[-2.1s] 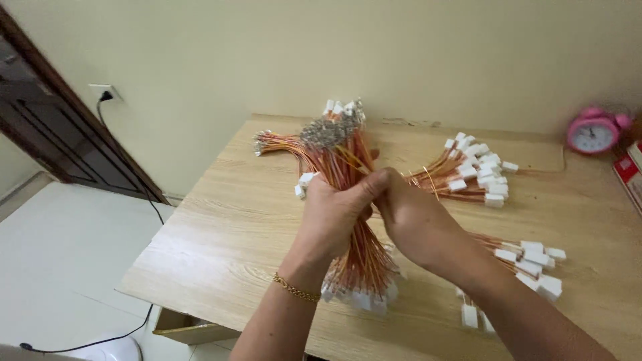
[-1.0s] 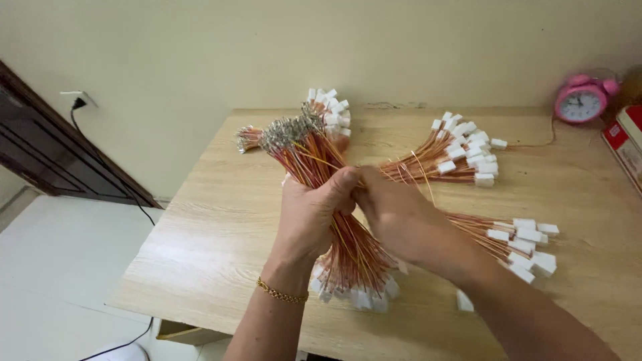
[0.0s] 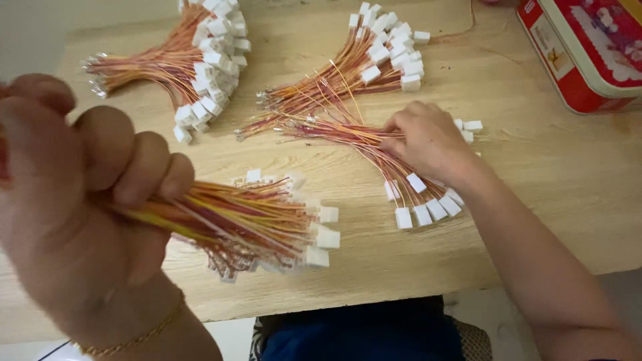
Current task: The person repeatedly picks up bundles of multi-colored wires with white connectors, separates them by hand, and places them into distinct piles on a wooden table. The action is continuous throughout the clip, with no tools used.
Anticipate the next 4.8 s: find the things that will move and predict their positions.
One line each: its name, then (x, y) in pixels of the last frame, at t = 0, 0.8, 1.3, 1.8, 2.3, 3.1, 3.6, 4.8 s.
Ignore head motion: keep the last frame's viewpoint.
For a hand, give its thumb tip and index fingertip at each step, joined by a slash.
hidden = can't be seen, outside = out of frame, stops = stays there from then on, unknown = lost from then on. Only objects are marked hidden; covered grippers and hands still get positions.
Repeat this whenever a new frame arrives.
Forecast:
large bundle of orange wires with white connectors: (130, 201) (124, 278) (101, 295) (107, 308) (99, 320) (87, 320) (91, 336) (234, 276)
medium bunch of orange wires with white connectors: (381, 136) (390, 116) (374, 135) (386, 74) (406, 109) (390, 70) outside outside
left hand: (29, 102)/(47, 99) outside/(29, 211) (16, 262)/(49, 248) (35, 277)/(84, 251) (4, 285)/(43, 270) (29, 298)/(68, 283) (34, 311)/(79, 284) (192, 208)/(222, 203)
right hand: (381, 143)/(385, 138) (435, 112)/(427, 103) (392, 134)/(400, 131) (396, 68)/(403, 69) (410, 126)/(406, 92) (422, 76)/(430, 84) outside outside/(398, 6)

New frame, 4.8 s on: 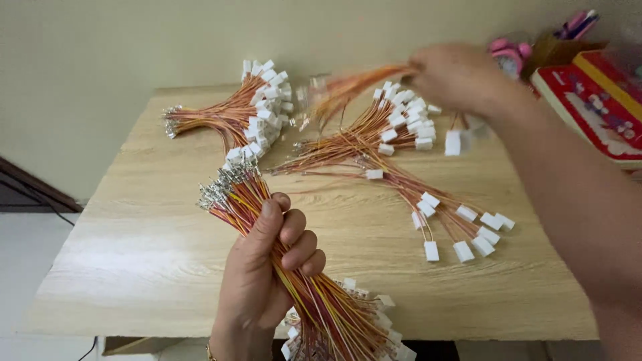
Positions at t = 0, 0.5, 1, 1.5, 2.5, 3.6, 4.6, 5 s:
large bundle of orange wires with white connectors: (286, 261) (269, 251) (269, 253) (260, 259) (266, 275) (275, 275) (323, 236) (315, 233)
medium bunch of orange wires with white connectors: (401, 73) (360, 138) (353, 142) (350, 164) (405, 67) (396, 132) (396, 82) (437, 68)
left hand: (265, 205)/(285, 205) (249, 206)/(267, 206) (252, 206)/(269, 205) (242, 212)/(261, 211) (257, 231)/(274, 224) (267, 229)/(286, 227) (337, 175)/(342, 171) (324, 178)/(324, 168)
right hand: (403, 79)/(418, 88) (368, 150)/(375, 144) (364, 151)/(371, 151) (363, 176)/(370, 169) (398, 74)/(388, 88) (375, 110)/(364, 99) (394, 38)/(371, 35) outside/(441, 13)

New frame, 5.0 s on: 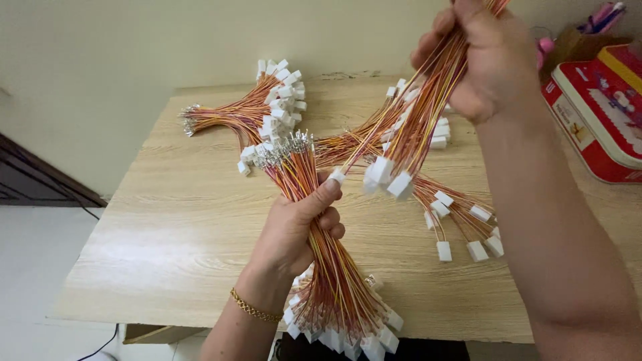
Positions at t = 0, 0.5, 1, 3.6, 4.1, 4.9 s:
large bundle of orange wires with white connectors: (321, 241) (335, 249) (343, 252) (346, 240) (344, 223) (325, 234)
medium bunch of orange wires with white connectors: (443, 75) (445, 64) (378, 96) (372, 105) (325, 80) (385, 76)
left hand: (330, 186)/(331, 175) (331, 180)/(364, 190) (359, 191)/(365, 199) (363, 175)/(361, 170) (342, 161)/(346, 162) (330, 179)/(327, 170)
right hand: outside/(447, 20) outside outside/(366, 14) outside/(354, 12) outside outside

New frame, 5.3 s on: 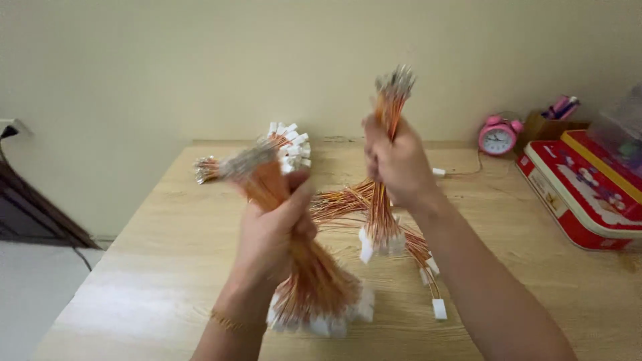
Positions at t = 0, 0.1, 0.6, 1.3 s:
large bundle of orange wires with white connectors: (291, 239) (315, 227) (334, 227) (326, 219)
medium bunch of orange wires with white connectors: (384, 165) (375, 180) (371, 195) (362, 218)
left hand: (310, 189)/(308, 177) (339, 179)/(330, 163) (369, 190)/(358, 184) (334, 170)/(347, 168)
right hand: (370, 114)/(365, 124) (360, 135)/(356, 141) (373, 154)/(341, 163) (338, 191)/(343, 141)

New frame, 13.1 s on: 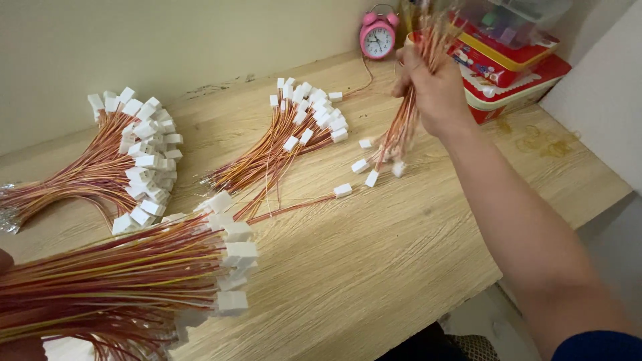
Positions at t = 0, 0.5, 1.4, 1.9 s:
large bundle of orange wires with white connectors: hidden (80, 287) (254, 248) (179, 312)
small bunch of orange wires with white connectors: (414, 95) (417, 70) (291, 217) hidden
right hand: (409, 53)/(398, 57) outside (293, 176)/(216, 138) (228, 321)/(92, 189)

